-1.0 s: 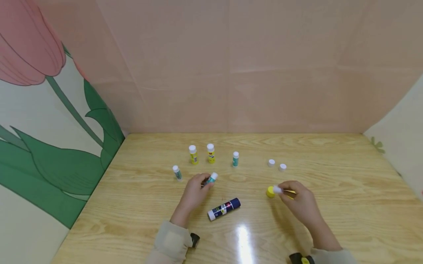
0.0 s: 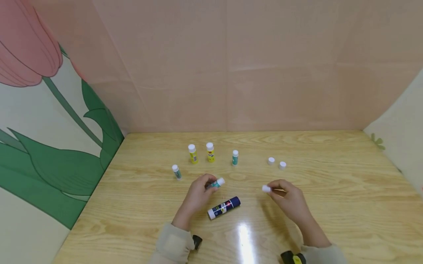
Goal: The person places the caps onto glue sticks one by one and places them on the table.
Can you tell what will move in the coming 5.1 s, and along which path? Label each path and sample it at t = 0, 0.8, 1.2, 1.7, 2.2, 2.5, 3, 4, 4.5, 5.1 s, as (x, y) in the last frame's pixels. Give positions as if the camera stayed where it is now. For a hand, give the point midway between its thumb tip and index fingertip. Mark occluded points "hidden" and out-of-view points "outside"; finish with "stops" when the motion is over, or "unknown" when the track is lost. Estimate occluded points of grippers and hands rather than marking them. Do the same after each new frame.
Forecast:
teal glue stick: (215, 185) (219, 190) (221, 192) (223, 193) (224, 195) (225, 195) (227, 196) (228, 199) stops
white glue stick cap: (266, 189) (257, 190) (254, 192) (253, 193) (251, 193) (250, 194) (248, 194) (245, 196) stops
left hand: (228, 184) (233, 188) (236, 190) (237, 193) (239, 194) (240, 194) (242, 196) (244, 198) stops
right hand: (279, 190) (270, 191) (268, 193) (266, 194) (264, 194) (262, 195) (261, 195) (258, 197) stops

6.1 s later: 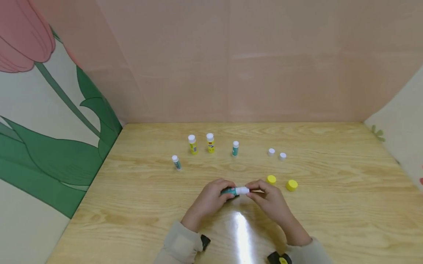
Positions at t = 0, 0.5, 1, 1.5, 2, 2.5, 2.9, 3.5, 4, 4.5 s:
teal glue stick: (229, 191) (229, 192) (231, 194) (232, 195) (231, 195) (230, 193) (226, 189) (221, 189) (216, 187) (213, 188)
white glue stick cap: (245, 191) (244, 192) (243, 193) (242, 194) (242, 194) (241, 193) (236, 189) (230, 186) (224, 184) (220, 186)
left hand: (246, 191) (247, 192) (248, 193) (248, 195) (248, 194) (247, 192) (242, 190) (236, 188) (232, 188) (227, 188)
right hand: (257, 192) (257, 193) (256, 194) (255, 195) (255, 195) (254, 193) (259, 191) (270, 188) (279, 185) (283, 181)

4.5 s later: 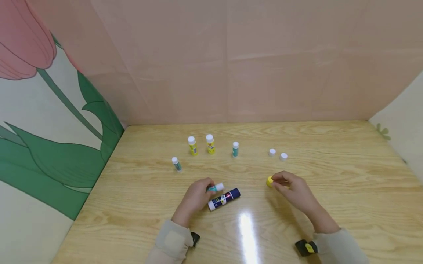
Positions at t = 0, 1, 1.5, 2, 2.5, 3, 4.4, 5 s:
left hand: (226, 190) (224, 192) (224, 193) (225, 193) (225, 193) (225, 191) (201, 182) (196, 178)
right hand: (283, 182) (291, 176) (291, 171) (290, 170) (290, 168) (292, 168) (294, 165) (295, 163)

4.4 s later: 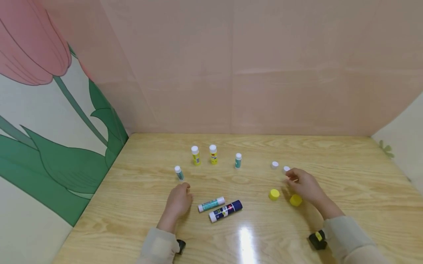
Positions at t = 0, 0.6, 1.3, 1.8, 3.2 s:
left hand: (203, 190) (198, 187) (193, 183) (190, 178) (191, 172)

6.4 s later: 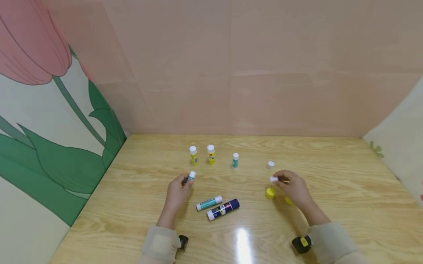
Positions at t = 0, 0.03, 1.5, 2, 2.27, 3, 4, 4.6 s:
teal glue stick: (189, 180) (189, 180) (202, 188) (208, 191) (210, 192) (214, 194) (217, 195) (220, 196)
white glue stick cap: (274, 179) (273, 179) (258, 185) (253, 187) (251, 187) (247, 188) (243, 189) (242, 190)
left hand: (203, 177) (203, 177) (217, 186) (224, 188) (226, 190) (230, 192) (233, 193) (235, 193)
right hand: (284, 179) (284, 179) (269, 186) (265, 187) (263, 187) (258, 188) (255, 189) (254, 190)

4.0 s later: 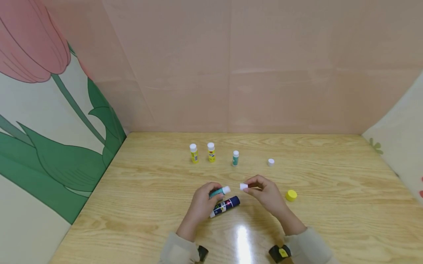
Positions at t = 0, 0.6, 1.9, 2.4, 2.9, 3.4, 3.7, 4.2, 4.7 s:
white glue stick cap: (244, 187) (243, 188) (240, 190) (239, 190) (238, 191) (237, 192) (237, 193) (235, 195) (234, 196)
left hand: (234, 191) (236, 191) (239, 193) (239, 193) (239, 194) (240, 194) stops
right hand: (255, 187) (254, 187) (252, 189) (250, 190) (249, 191) (249, 192) (249, 192) (247, 194) (246, 195)

